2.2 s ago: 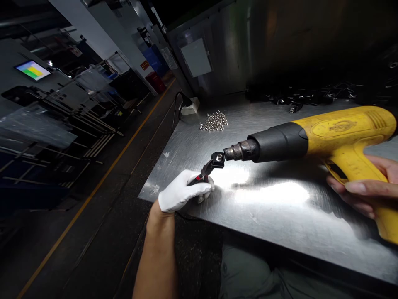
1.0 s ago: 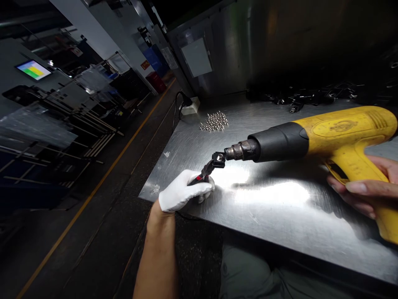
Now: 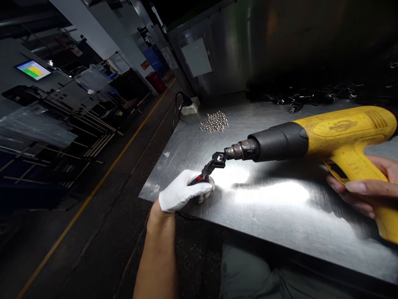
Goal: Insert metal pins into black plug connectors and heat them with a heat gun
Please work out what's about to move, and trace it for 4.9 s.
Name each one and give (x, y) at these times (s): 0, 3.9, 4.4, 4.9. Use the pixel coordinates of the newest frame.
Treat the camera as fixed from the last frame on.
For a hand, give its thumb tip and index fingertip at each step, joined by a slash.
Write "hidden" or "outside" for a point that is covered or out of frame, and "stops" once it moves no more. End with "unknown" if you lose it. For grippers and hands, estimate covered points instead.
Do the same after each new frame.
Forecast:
yellow heat gun: (331, 135) hidden hidden (300, 144)
red and black pliers: (203, 174) (201, 183) (201, 184) (185, 194)
black plug connector: (219, 159) (203, 172) (203, 172) (171, 184)
small metal pin: (220, 158) (203, 166) (203, 166) (172, 177)
left hand: (215, 186)/(212, 192) (213, 173)/(210, 172) (213, 173)/(209, 170) (200, 185)/(201, 190)

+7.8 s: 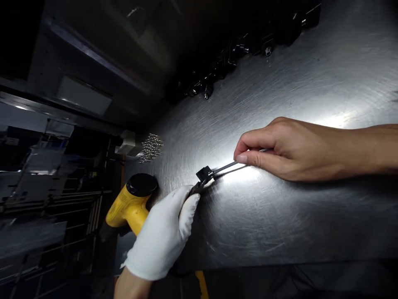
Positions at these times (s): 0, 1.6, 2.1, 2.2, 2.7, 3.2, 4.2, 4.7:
red and black pliers: (196, 189) (207, 189) (209, 190) (209, 190) (210, 191) (212, 192) (215, 192) (171, 237)
black plug connector: (205, 174) (216, 175) (217, 175) (217, 175) (217, 175) (218, 177) (220, 175) (165, 206)
metal tweezers: (233, 166) hidden (240, 178) (240, 178) (239, 178) (239, 180) (246, 167) (196, 163)
small metal pin: (211, 174) (221, 175) (223, 175) (223, 176) (224, 178) (225, 179) (232, 170) (190, 167)
left hand: (199, 197)/(197, 208) (210, 195)/(205, 201) (212, 198)/(205, 206) (212, 198)/(205, 208) (215, 199)/(206, 210) (219, 198)/(209, 207) (220, 198)/(212, 210) (173, 232)/(183, 232)

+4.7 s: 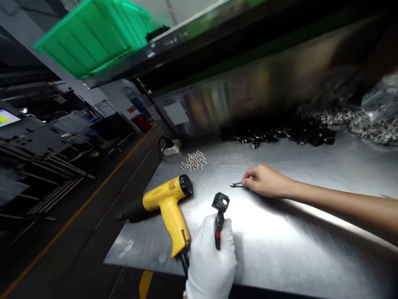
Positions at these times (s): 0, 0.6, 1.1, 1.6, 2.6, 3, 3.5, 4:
red and black pliers: (219, 226) (209, 241) (203, 247) (253, 267) outside (262, 220) (257, 183) (264, 146)
black plug connector: (221, 202) (210, 218) (201, 223) hidden hidden hidden hidden hidden
metal tweezers: (240, 184) (224, 171) (210, 160) (364, 151) (313, 162) (278, 132) (284, 132) (286, 133)
left hand: (225, 222)/(226, 228) (206, 237)/(211, 233) (207, 237)/(211, 234) unknown
right hand: (242, 181)/(245, 184) (194, 160)/(195, 153) (218, 161)/(219, 155) (366, 150)/(347, 149) (313, 168)/(311, 162) (277, 141)/(279, 134) (285, 140)/(288, 133) (286, 139)/(290, 133)

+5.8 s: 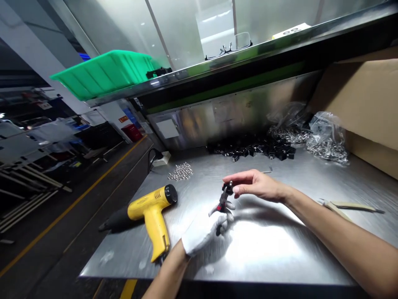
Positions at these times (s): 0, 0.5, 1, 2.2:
left hand: (229, 218)/(233, 210) (226, 216)/(231, 210) (226, 215)/(229, 217) (225, 215)/(230, 200)

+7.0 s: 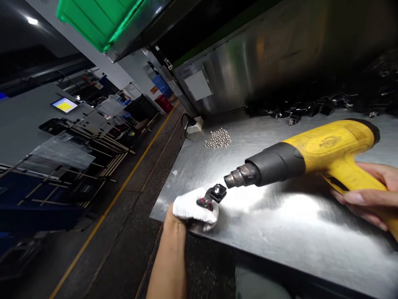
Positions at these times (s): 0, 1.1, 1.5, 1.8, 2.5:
left hand: (217, 223)/(211, 226) (216, 226)/(207, 231) (216, 227)/(207, 231) (215, 226)/(206, 232) (214, 228)/(205, 233)

